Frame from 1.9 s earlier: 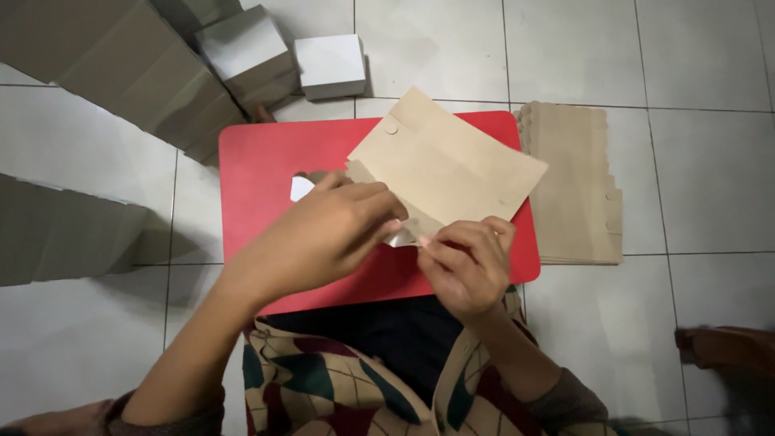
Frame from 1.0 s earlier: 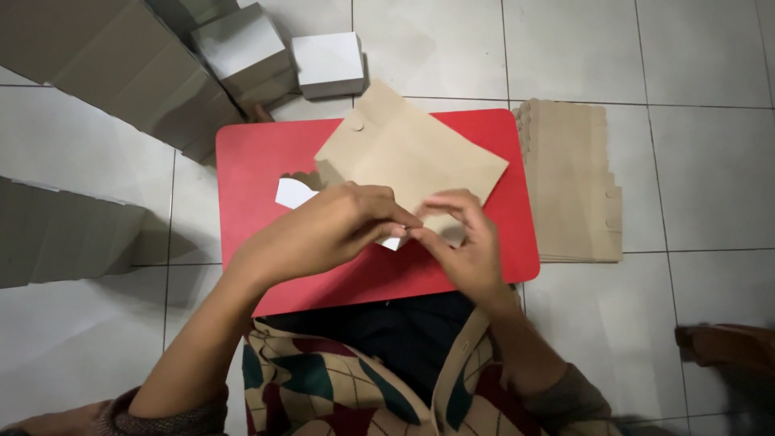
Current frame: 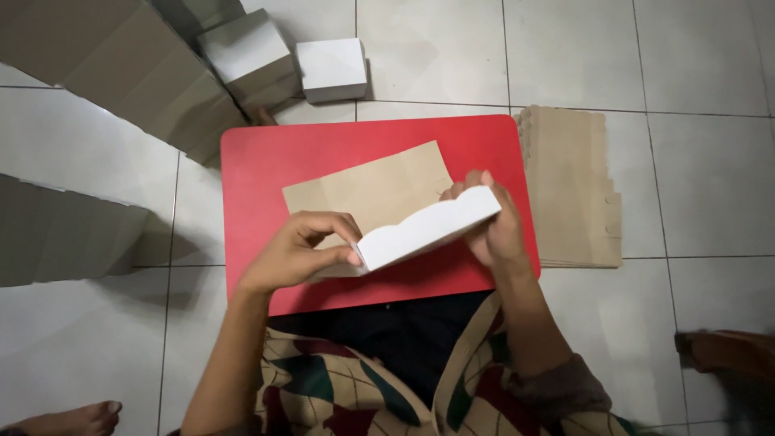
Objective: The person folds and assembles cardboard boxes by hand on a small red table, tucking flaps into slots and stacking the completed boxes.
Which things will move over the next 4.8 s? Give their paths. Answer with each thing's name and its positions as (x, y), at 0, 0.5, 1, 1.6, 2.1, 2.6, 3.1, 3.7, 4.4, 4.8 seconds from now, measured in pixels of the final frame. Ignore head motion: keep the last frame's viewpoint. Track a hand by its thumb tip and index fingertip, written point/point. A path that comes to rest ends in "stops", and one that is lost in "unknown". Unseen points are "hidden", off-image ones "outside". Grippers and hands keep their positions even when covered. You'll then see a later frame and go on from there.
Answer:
white and brown cardboard box: (381, 203) (386, 238) (386, 247) (407, 253) (412, 205) (400, 213) (393, 205) (378, 194) (375, 195) (375, 187)
left hand: (363, 260)/(361, 255) (346, 314)/(362, 299) (317, 201)/(287, 172) (363, 217)/(325, 160) (352, 200)/(347, 145) (436, 234)/(433, 203) (400, 224)/(377, 202) (404, 230)/(418, 212) (404, 227)/(411, 194) (404, 227)/(410, 214)
right hand: (489, 174)/(481, 206) (472, 252)/(465, 264) (450, 177)/(458, 162) (431, 189)/(443, 158) (495, 174)/(495, 155) (440, 247)/(436, 236) (445, 224)/(447, 219) (432, 217)/(440, 231) (420, 223)/(424, 223) (403, 230)/(428, 214)

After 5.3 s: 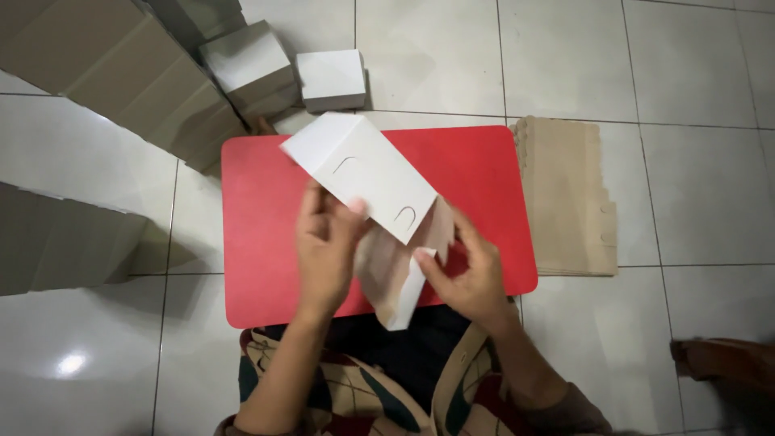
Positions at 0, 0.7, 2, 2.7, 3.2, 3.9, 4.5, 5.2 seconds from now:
white and brown cardboard box: (378, 206) (374, 195) (357, 142) (378, 208) (373, 208) (375, 205) (373, 205) (412, 191)
left hand: (358, 199)/(337, 162) (383, 206)/(364, 184) (412, 234)/(431, 203) (415, 221)/(404, 210) (408, 216)/(403, 231) (399, 224)/(385, 195) (392, 240)/(375, 213) (402, 251)/(416, 243)
right hand: (413, 255)/(443, 204) (434, 238)/(432, 237) (403, 238)/(445, 192) (426, 213)/(424, 208) (420, 210)/(418, 207) (418, 213)/(417, 210) (417, 244)/(410, 234) (466, 284)/(514, 184)

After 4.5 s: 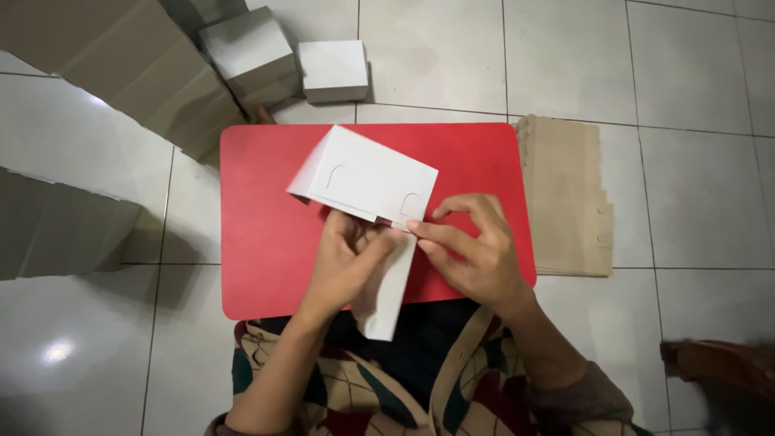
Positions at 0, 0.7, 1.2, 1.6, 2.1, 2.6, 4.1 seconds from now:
white and brown cardboard box: (378, 200) (416, 187) (393, 195) (356, 208) (365, 207) (363, 208) (376, 182)
left hand: (396, 236)/(379, 208) (404, 248)/(419, 239) (378, 257)/(384, 187) (423, 216)/(397, 176) (417, 227)/(407, 195) (399, 187)/(394, 216) (396, 217)/(396, 200)
right hand: (422, 241)/(415, 230) (469, 282)/(519, 182) (432, 277)/(480, 223) (398, 289)/(438, 231) (406, 197)/(397, 182) (427, 214)/(404, 194) (432, 203)/(444, 217)

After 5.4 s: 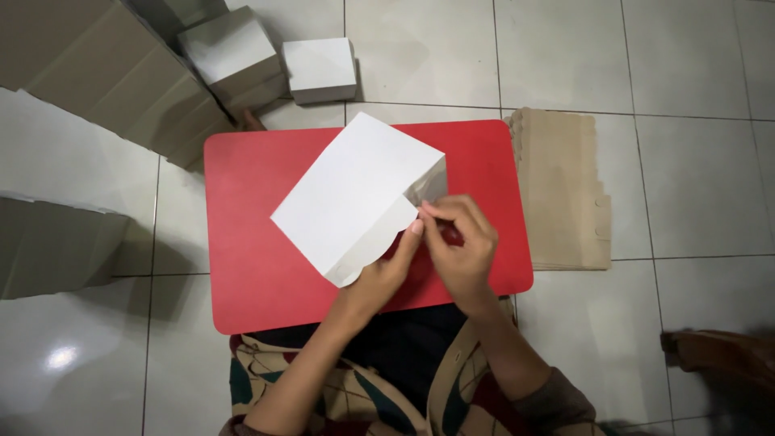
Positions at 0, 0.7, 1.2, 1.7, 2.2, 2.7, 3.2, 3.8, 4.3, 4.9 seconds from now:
white and brown cardboard box: (361, 196) (357, 192) (364, 195) (368, 193) (367, 181) (378, 185) (378, 185) (373, 185) (382, 179) (393, 205)
left hand: (444, 222)/(407, 204) (419, 203)/(376, 199) (411, 244)/(404, 219) (415, 229)/(420, 211) (416, 218)/(405, 204) (411, 219)/(401, 195) (410, 222)/(402, 193) (411, 225)/(401, 193) (419, 233)/(422, 200) (378, 251)/(372, 242)
right hand: (421, 209)/(422, 208) (399, 228)/(443, 165) (401, 225)/(439, 168) (412, 224)/(430, 208) (431, 209)/(431, 211) (424, 214)/(425, 216) (422, 217)/(428, 221) (413, 224)/(416, 217) (418, 228)/(443, 186) (445, 215)/(452, 177)

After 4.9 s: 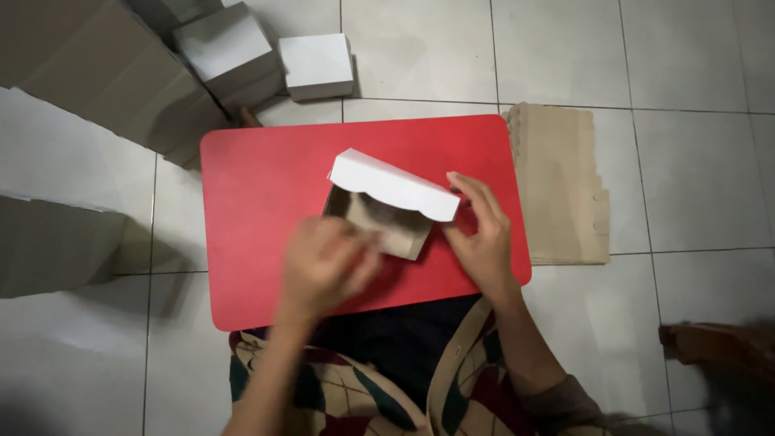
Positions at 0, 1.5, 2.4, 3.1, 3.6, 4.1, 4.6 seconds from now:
white and brown cardboard box: (390, 203) (389, 222) (376, 218) (376, 155) (318, 16) (322, 46) (316, 44)
left hand: (375, 250)/(368, 241) (377, 315)/(390, 205) (409, 267)/(399, 202) (356, 174)/(310, 129) (307, 31)/outside (302, 56)/(291, 32) (488, 112)/(483, 118)
right hand: (442, 213)/(448, 175) (417, 251)/(428, 219) (420, 211)/(415, 176) (430, 158)/(424, 155) (353, 23)/(361, 7) (354, 55)/(359, 33) (553, 131)/(586, 106)

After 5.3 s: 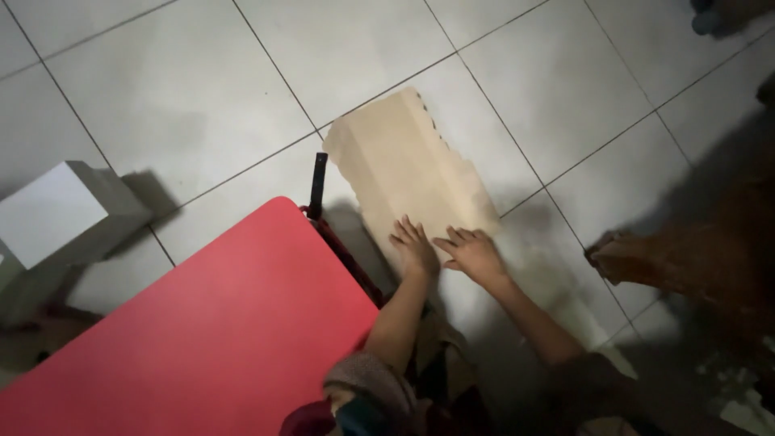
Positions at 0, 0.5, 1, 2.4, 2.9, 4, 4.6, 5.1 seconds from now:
flat scalloped cardboard box blank: (408, 176) (394, 177) (390, 181) (145, 420) (159, 415) (191, 398) stops
left hand: (429, 246)/(419, 226) (412, 248)/(408, 228) (429, 252)/(415, 235) outside outside (168, 429)/(134, 406) (200, 414)/(173, 375) (179, 419)/(142, 387)
right hand: (443, 265)/(434, 240) (455, 208)/(483, 192) (452, 210)/(469, 198) (298, 423)/(286, 404) (297, 433)/(275, 359) (218, 368)/(203, 336) (204, 388)/(176, 363) (208, 362)/(108, 342)

